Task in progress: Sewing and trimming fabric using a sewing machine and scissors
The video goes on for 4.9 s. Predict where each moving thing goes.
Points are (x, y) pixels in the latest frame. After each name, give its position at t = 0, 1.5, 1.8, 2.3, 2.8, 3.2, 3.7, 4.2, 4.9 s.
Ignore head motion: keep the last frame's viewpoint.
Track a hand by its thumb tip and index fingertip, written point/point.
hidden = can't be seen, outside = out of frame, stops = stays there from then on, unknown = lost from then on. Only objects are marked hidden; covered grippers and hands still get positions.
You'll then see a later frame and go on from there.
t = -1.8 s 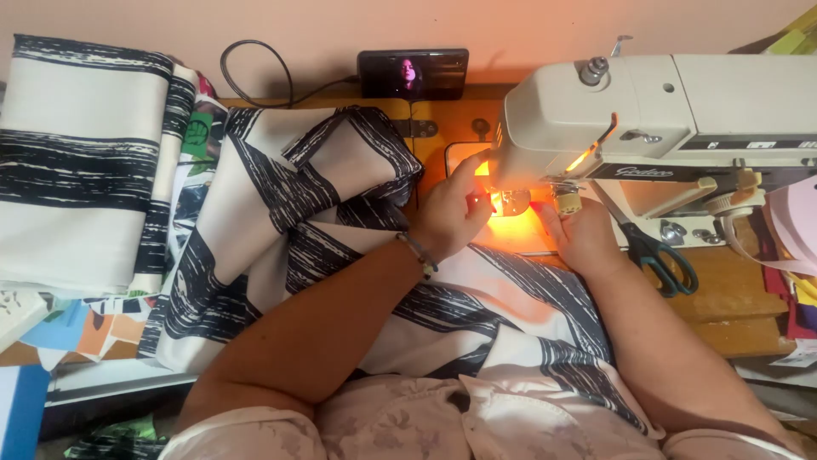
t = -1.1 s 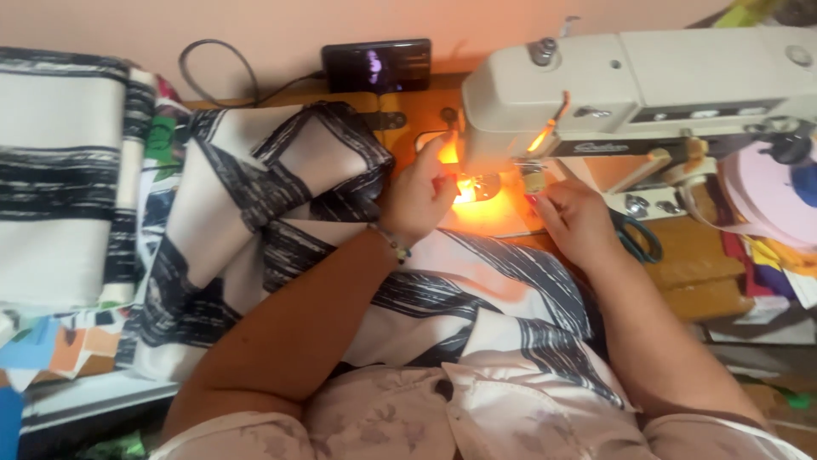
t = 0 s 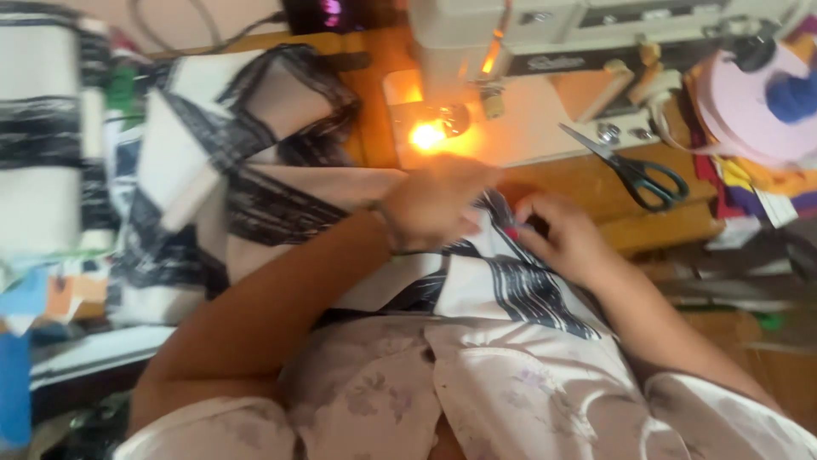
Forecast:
black-and-white striped fabric piece: (313, 204) (308, 222) (350, 235) (352, 247) (354, 232) (352, 224) (345, 226) (333, 222) (333, 214)
left hand: (477, 226)/(497, 174) (460, 244)/(446, 237) (406, 136)/(406, 121) (381, 159)/(359, 117) (407, 133)/(393, 133) (410, 123)/(405, 130) (410, 126)/(396, 125) (422, 148)/(387, 108) (411, 145)/(385, 107)
right hand: (514, 229)/(521, 226) (434, 190)/(437, 163) (461, 206)/(456, 190) (470, 224)/(455, 187) (474, 157)/(464, 166) (451, 168)/(450, 164) (459, 173)/(466, 165) (453, 169)/(451, 161) (451, 184)/(434, 166)

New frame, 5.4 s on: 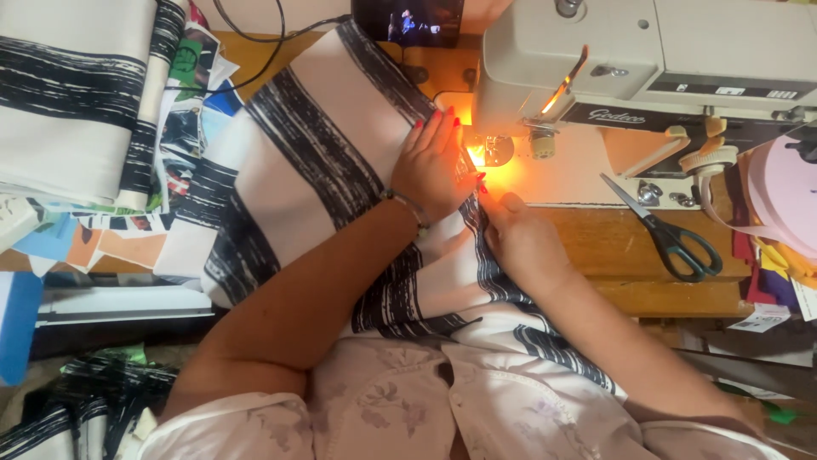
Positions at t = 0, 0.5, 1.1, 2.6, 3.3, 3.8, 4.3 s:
black-and-white striped fabric piece: (377, 204) (395, 216) (400, 218) (396, 214) (399, 217) (401, 214) (384, 202)
left hand: (477, 178)/(457, 123) (508, 182)/(487, 97) (511, 188)/(487, 102) (499, 177)/(495, 100) (499, 175)/(491, 99) (497, 177)/(483, 109) (404, 103)/(389, 53)
right hand: (489, 225)/(481, 197) (493, 219)/(490, 187) (540, 166)/(546, 159) unknown

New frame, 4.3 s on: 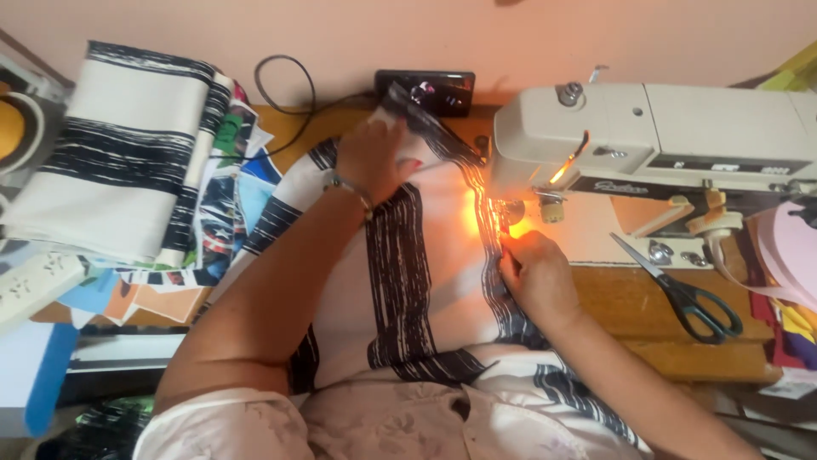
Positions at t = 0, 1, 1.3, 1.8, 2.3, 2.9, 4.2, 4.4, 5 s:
black-and-white striped fabric piece: (396, 256) (392, 287) (386, 266) stops
left hand: (416, 165)/(402, 122) (460, 220)/(464, 219) (489, 258)/(496, 234) (488, 274)/(503, 246) (491, 276)/(502, 248) (491, 268)/(505, 256) (492, 278)/(507, 245) stops
right hand: (502, 251)/(506, 249) (502, 249)/(505, 249) (503, 251)/(500, 242) (503, 267)/(510, 246) (508, 269)/(514, 248) (508, 269)/(506, 251) (508, 283)/(511, 268) stops

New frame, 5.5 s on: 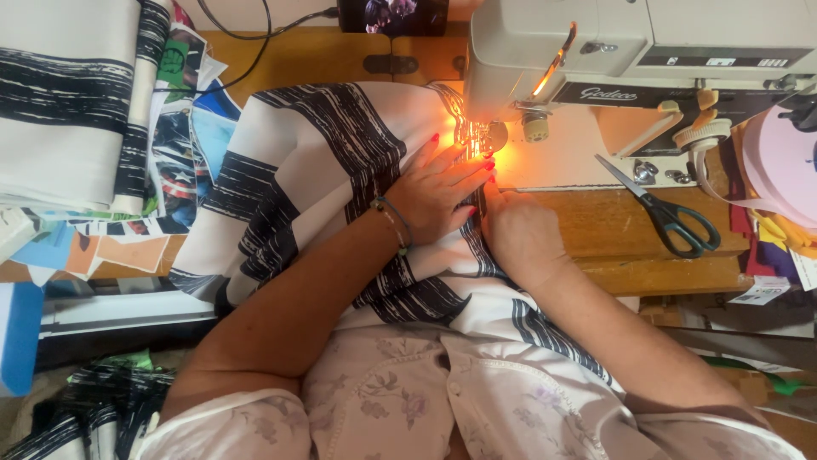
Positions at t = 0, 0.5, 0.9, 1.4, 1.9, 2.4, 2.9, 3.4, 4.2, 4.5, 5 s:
black-and-white striped fabric piece: (363, 202) (362, 198) (361, 197) (363, 192) (369, 197) (378, 215) (368, 204) (358, 206) stops
left hand: (475, 207)/(490, 175) (472, 208)/(488, 173) (472, 208)/(489, 171) (478, 197)/(490, 163) (477, 187)/(486, 155) (478, 176)/(487, 150) (474, 202)/(489, 171) (469, 212)/(486, 181) (485, 224)/(493, 230) (480, 217)/(487, 174) (483, 232)/(488, 179)
right hand: (493, 212)/(495, 205) (493, 213)/(494, 197) (493, 210)/(495, 198) (495, 204)/(500, 203) (489, 194)/(497, 196) (489, 184)/(491, 167) (500, 185)/(498, 172) (512, 184)/(501, 188) (495, 199)/(500, 193) (493, 210)/(500, 197) (496, 223)/(495, 204)

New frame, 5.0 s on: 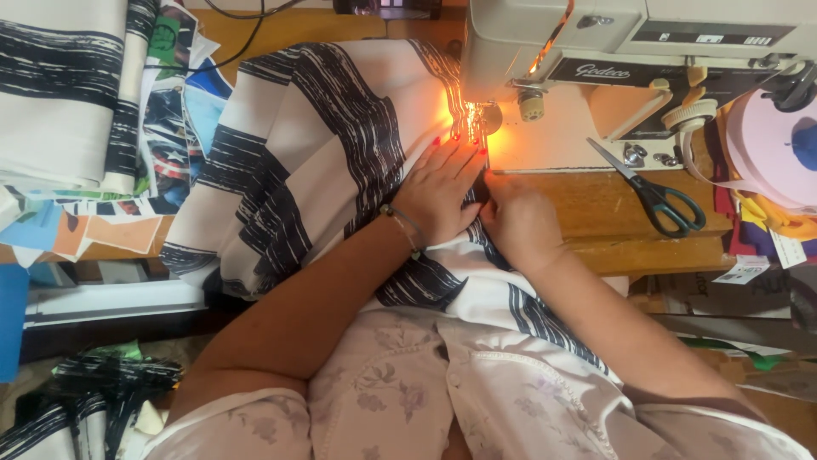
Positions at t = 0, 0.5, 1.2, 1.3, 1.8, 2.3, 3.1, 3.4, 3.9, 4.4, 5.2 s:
black-and-white striped fabric piece: (355, 185) (355, 185) (355, 179) (356, 177) (357, 172) (358, 167) (357, 172) stops
left hand: (478, 212)/(483, 158) (475, 206)/(485, 164) (477, 185)/(482, 150) (477, 182)/(483, 147) (474, 173)/(480, 137) (476, 166)/(479, 133) (486, 158)/(492, 135) (471, 167)/(489, 135) (473, 168)/(489, 136) (485, 193)/(485, 155) (477, 193)/(491, 159)
right hand: (490, 203)/(489, 185) (486, 207)/(485, 180) (487, 194)/(486, 179) (488, 190)/(485, 175) (490, 178)/(484, 159) (489, 166)/(485, 144) (488, 169)/(495, 162) (486, 186)/(499, 169) (493, 187)/(496, 173) (493, 188)/(490, 171) (487, 199)/(484, 175)

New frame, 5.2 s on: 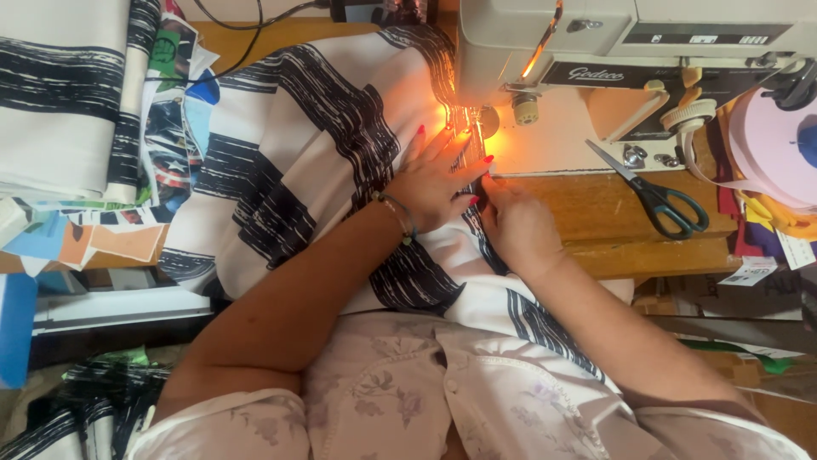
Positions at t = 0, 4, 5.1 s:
left hand: (474, 199)/(488, 165) (467, 202)/(490, 163) (480, 170)/(488, 140)
right hand: (485, 205)/(482, 182) outside/(748, 139) (553, 200)/(553, 207)

